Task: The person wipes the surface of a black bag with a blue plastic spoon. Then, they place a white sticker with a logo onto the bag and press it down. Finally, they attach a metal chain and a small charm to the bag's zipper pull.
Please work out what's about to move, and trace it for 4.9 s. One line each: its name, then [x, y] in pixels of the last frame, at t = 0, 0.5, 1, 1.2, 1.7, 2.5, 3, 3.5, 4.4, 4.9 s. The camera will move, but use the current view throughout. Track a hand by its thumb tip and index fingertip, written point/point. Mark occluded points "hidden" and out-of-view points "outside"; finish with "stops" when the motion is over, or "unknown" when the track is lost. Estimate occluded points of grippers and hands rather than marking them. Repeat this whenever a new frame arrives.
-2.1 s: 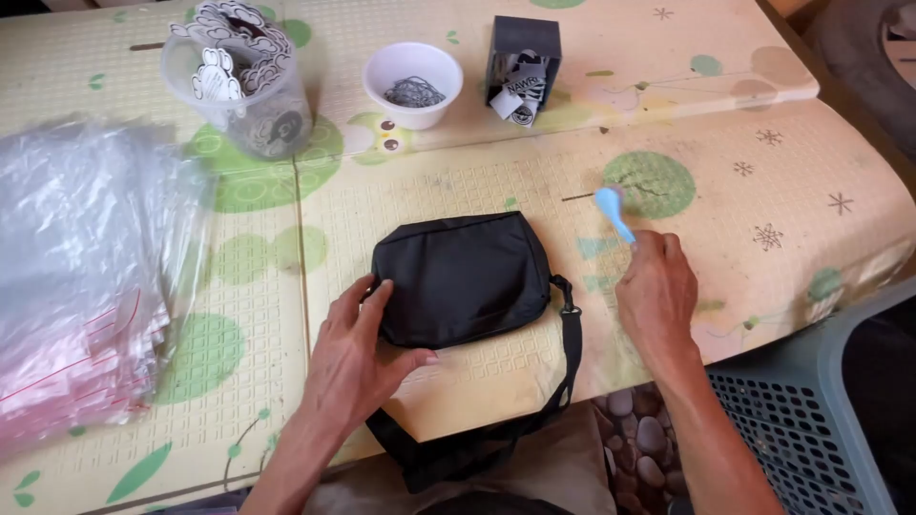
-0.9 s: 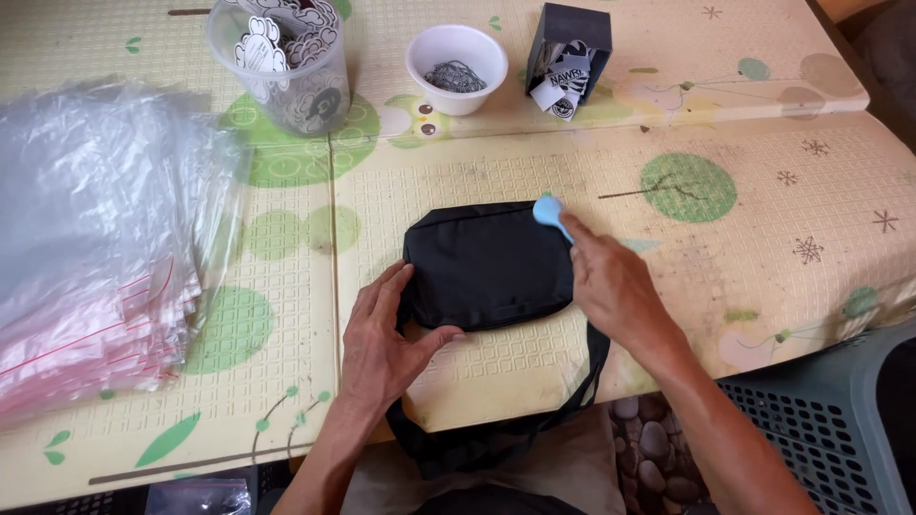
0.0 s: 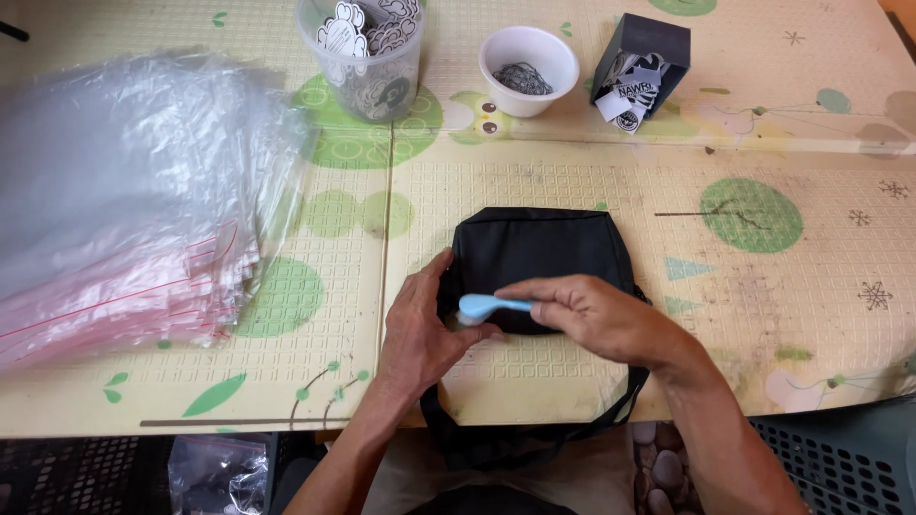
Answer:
small light blue plastic brush: [492, 305] [508, 284] [494, 249] [596, 235] [533, 311] [460, 225] [531, 198] [485, 227] [641, 193] [668, 206]
left hand: [499, 334]/[448, 253] [499, 333]/[466, 264] [500, 333]/[465, 269] [502, 333]/[465, 269] [499, 332]/[464, 270] [488, 329]/[431, 259] [482, 279]/[459, 238] [472, 289]/[480, 264] [493, 253]/[473, 218] [618, 227]/[613, 217]
right hand: [536, 309]/[494, 293] [545, 307]/[505, 277] [525, 299]/[501, 252] [603, 302]/[586, 245] [560, 365]/[545, 312] [489, 265]/[464, 231] [546, 232]/[538, 193] [516, 242]/[493, 215] [659, 226]/[654, 196] [684, 236]/[682, 210]

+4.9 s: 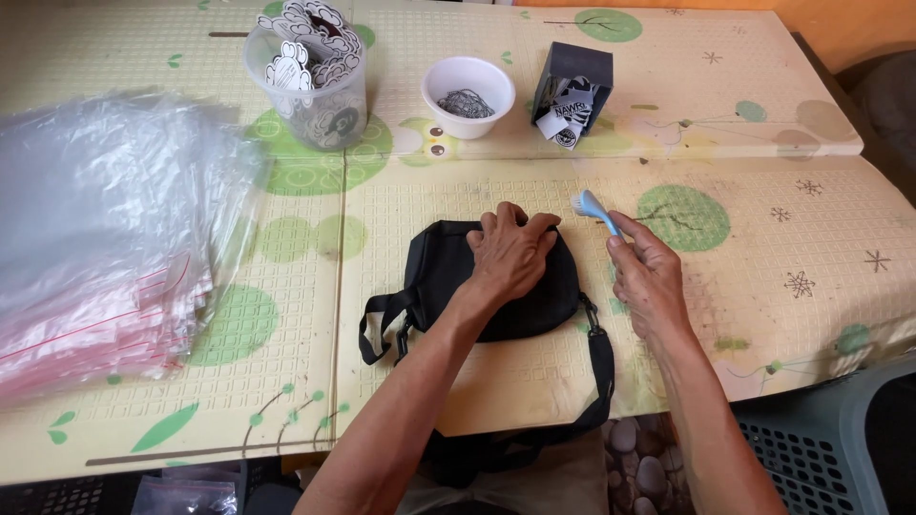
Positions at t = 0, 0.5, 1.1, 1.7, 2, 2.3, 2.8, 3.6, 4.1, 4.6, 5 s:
small light blue plastic brush: [597, 212] [547, 208] [592, 288] [481, 336] [587, 323] [691, 345] [527, 319] [505, 308] [554, 316] [621, 296] [612, 384]
left hand: [555, 234]/[553, 226] [543, 242]/[527, 231] [543, 246]/[546, 245] [522, 246]/[544, 239] [528, 260]/[539, 252] [502, 337]/[497, 320] [521, 276]/[509, 279] [508, 252]/[492, 266] [515, 268]/[494, 272] [520, 284]/[533, 265] [533, 301]/[540, 280]
right hand: [613, 238]/[610, 214] [567, 220]/[553, 195] [620, 317]/[598, 288] [505, 383]/[498, 337] [612, 380]/[610, 330] [693, 399]/[711, 356] [551, 366]/[537, 326] [512, 337]/[515, 302] [557, 360]/[569, 314] [627, 341]/[636, 300] [648, 421]/[626, 377]

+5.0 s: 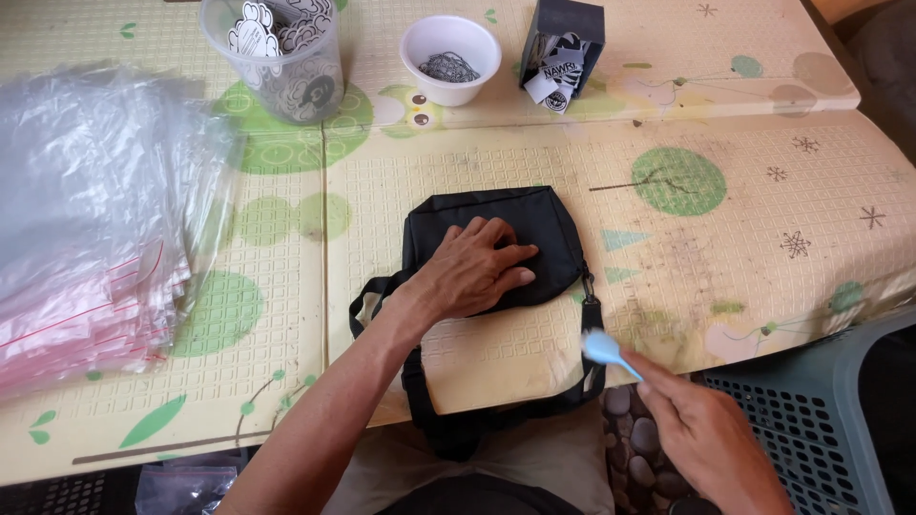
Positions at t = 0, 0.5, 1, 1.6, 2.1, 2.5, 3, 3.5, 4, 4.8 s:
small light blue plastic brush: [611, 355] [529, 324] [437, 293] [409, 294] [424, 285] [410, 298] [400, 320] [420, 305] [425, 314] [422, 330]
left hand: [529, 274]/[535, 252] [431, 327]/[383, 304] [395, 326]/[385, 315] [379, 307]/[393, 290] [395, 324]/[379, 288] [396, 323]/[371, 301] [412, 336]/[395, 340] [411, 336]/[403, 345] [419, 340]/[362, 322] [379, 324]/[387, 307]
right hand: [649, 390]/[625, 347] [553, 374]/[548, 325] [467, 332]/[455, 294] [443, 337]/[425, 299] [456, 326]/[437, 290] [445, 340]/[430, 302] [441, 347]/[412, 315] [463, 346]/[432, 308] [466, 344]/[441, 309] [465, 373]/[440, 330]

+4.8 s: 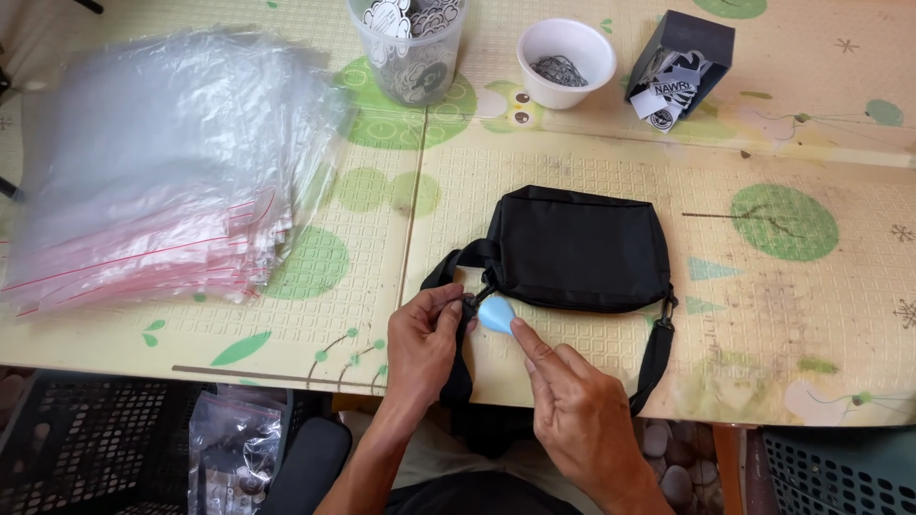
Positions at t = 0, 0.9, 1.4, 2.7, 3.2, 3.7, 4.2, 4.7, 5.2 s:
black shoulder bag with strap: [580, 249] [575, 246] [569, 245] [566, 252] [591, 265] [597, 264] [593, 262] [585, 252] [583, 251]
small light blue plastic brush: [499, 316] [742, 301] [725, 313] [654, 355] [682, 340] [716, 341] [762, 346] [716, 339] [699, 362]
left hand: [457, 303]/[465, 288] [672, 344]/[645, 336] [670, 346]/[648, 316] [644, 370]/[613, 345] [635, 359]/[641, 366] [644, 358]/[647, 370] [644, 355]/[652, 339] [633, 316]/[628, 320] [630, 311]/[629, 319]
right hand: [533, 366]/[519, 319] [750, 352]/[759, 310] [738, 361]/[741, 319] [686, 409]/[673, 363] [722, 403]/[702, 354] [741, 398]/[735, 351] [770, 401]/[787, 363] [709, 393]/[732, 362] [722, 410]/[714, 367]

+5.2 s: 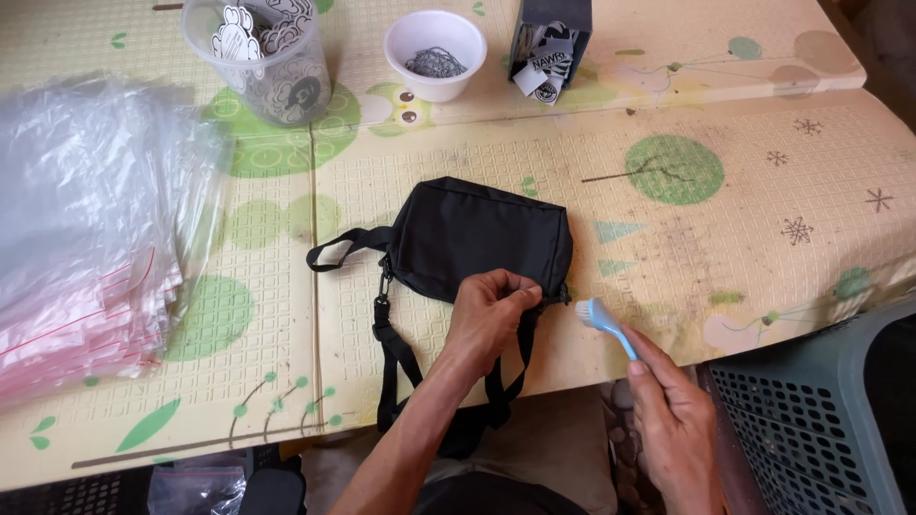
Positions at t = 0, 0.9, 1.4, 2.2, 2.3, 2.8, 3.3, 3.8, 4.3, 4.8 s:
black shoulder bag with strap: [481, 240] [482, 242] [480, 241] [478, 243] [484, 246] [526, 223] [473, 237] [462, 229] stops
small light blue plastic brush: [608, 325] [651, 311] [600, 291] [651, 295] [666, 294] [695, 270] [565, 228] [494, 226] [427, 271] [554, 253]
left hand: [537, 289]/[539, 298] [579, 298]/[545, 312] [588, 307]/[540, 289] [560, 279]/[559, 260] [568, 277]/[577, 254] [435, 235]/[445, 229] [387, 264]/[382, 247] [383, 279]/[378, 242] [387, 276]/[379, 246] [382, 281]/[388, 243]
right hand: [634, 366]/[623, 326] [661, 358]/[674, 314] [613, 332]/[611, 290] [647, 336]/[635, 336] [657, 333]/[645, 336] [684, 281]/[664, 285] [574, 259]/[572, 264] [516, 255]/[502, 225] [472, 284]/[435, 267] [580, 292]/[568, 251]

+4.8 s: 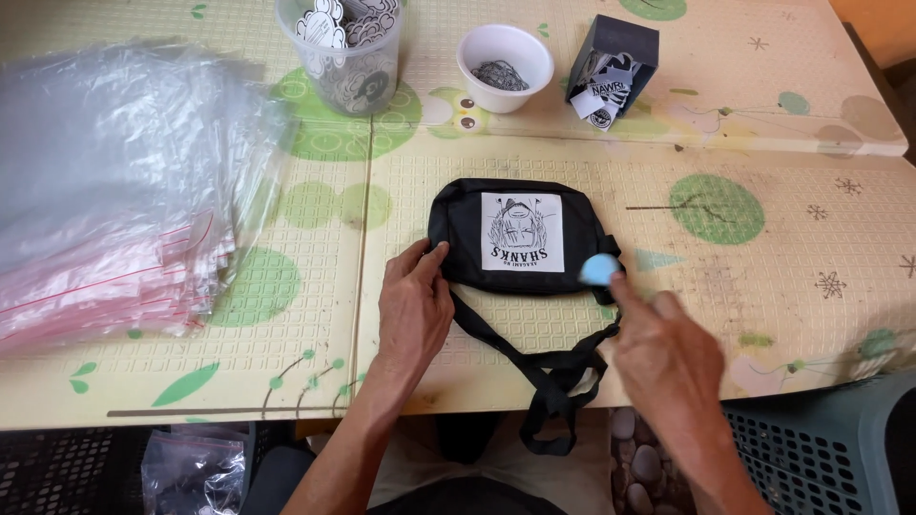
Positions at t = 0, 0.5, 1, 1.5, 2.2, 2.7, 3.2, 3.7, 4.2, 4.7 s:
small light blue plastic brush: [603, 273] [460, 253] [452, 206] [465, 210] [602, 232] [571, 236] [531, 254] [507, 210] [536, 154] [495, 173]
left hand: [432, 278]/[443, 242] [450, 272]/[432, 246] [452, 272]/[437, 235] [458, 276]/[443, 234] [493, 281]/[441, 227] stops
right hand: [625, 315]/[616, 274] [495, 288]/[468, 260] [495, 222]/[463, 207] [496, 227]/[475, 210] [623, 250]/[599, 239] [592, 236]/[586, 240] [550, 252]/[548, 256] [522, 209]/[523, 218] [548, 168]/[557, 171] [521, 193]/[498, 176]

